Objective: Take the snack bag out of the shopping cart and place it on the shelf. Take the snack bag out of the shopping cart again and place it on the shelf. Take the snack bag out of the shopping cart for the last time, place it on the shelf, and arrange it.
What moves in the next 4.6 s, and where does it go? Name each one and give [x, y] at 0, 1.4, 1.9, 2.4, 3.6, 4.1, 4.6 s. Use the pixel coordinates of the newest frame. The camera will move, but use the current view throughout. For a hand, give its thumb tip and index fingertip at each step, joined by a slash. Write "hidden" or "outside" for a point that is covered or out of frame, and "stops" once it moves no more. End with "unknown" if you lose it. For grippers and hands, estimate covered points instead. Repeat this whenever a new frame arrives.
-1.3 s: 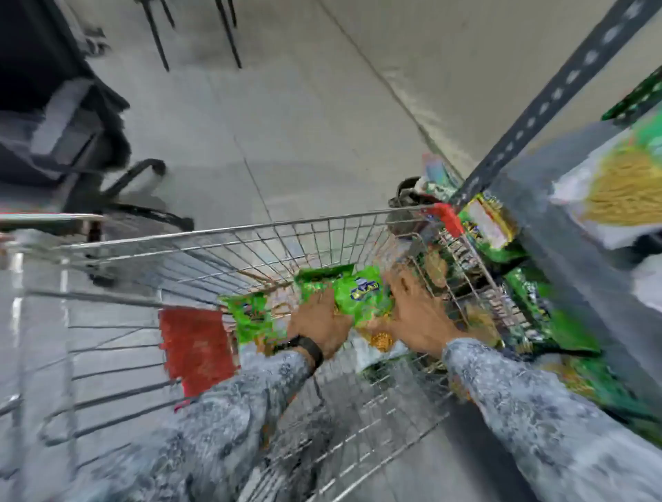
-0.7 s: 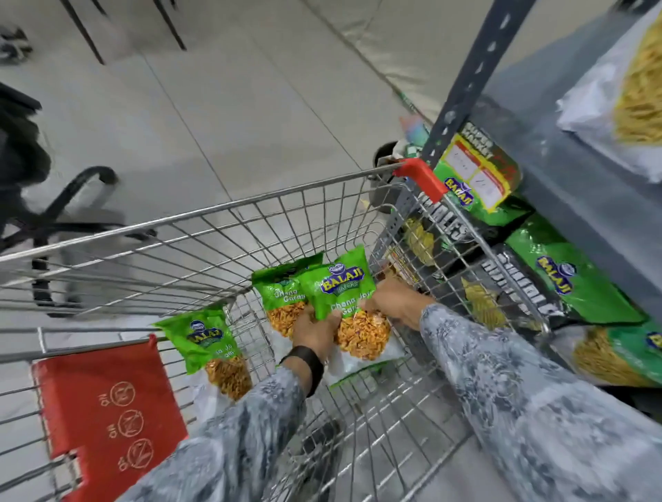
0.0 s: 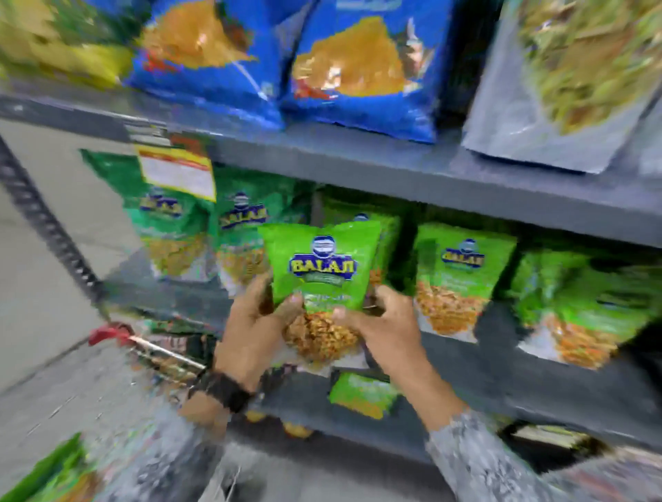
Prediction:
green Balaji Chana Jor Garam snack bag: [321, 295] hidden hidden hidden [354, 272] stops
green Balaji Chana Jor Garam snack bag: [54, 478] [54, 478] outside [32, 426] [455, 306] stops
left hand: [299, 302]/[299, 283] outside outside [11, 461]/[13, 436] [428, 302]/[409, 275] [201, 335]/[169, 282] outside
right hand: [331, 316]/[342, 306] [46, 468]/[52, 403] outside/[96, 481] [49, 432]/[67, 420] [465, 314]/[494, 305] [252, 328]/[264, 251] outside

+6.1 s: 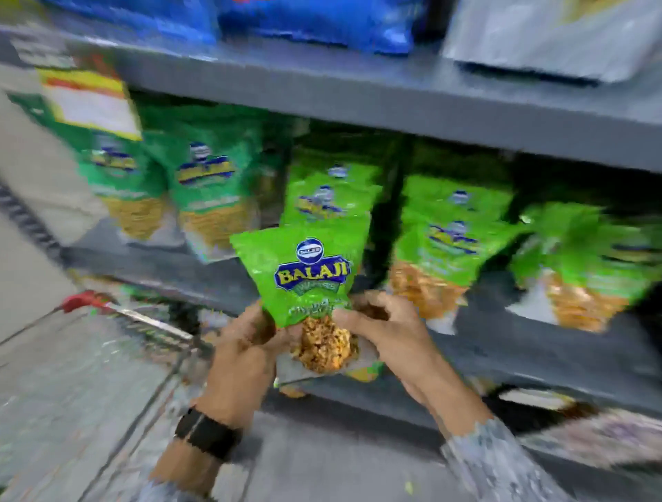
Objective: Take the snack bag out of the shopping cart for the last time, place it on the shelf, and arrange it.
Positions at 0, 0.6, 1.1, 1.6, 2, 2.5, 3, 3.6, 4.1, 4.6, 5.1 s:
green Balaji Chana Jor Garam snack bag: [326, 207] [326, 207] [326, 207] [326, 207] [326, 207] [326, 207] [326, 207] [326, 207] [332, 234] stops
green Balaji Chana Jor Garam snack bag: [440, 269] [440, 269] [440, 269] [440, 269] [440, 269] [446, 259] [452, 257] [461, 254] stops
green Balaji Chana Jor Garam snack bag: [312, 298] [586, 299] [589, 293] [588, 284] [601, 297] stops
left hand: [303, 336]/[304, 303] [567, 325]/[559, 283] [618, 237]/[612, 231] [564, 346]/[549, 323] [572, 345]/[560, 310] [457, 195]/[442, 188] [422, 220]/[409, 208] [313, 246]/[321, 227] [310, 287]/[299, 259] [299, 165]/[299, 157] [300, 279]/[300, 265]
right hand: [333, 319]/[340, 316] [593, 344]/[618, 322] [586, 356]/[599, 339] outside outside [447, 319]/[464, 324] [516, 213]/[522, 216] [424, 263]/[423, 260] [349, 291]/[354, 280] [371, 167]/[376, 170] [331, 274]/[350, 270]

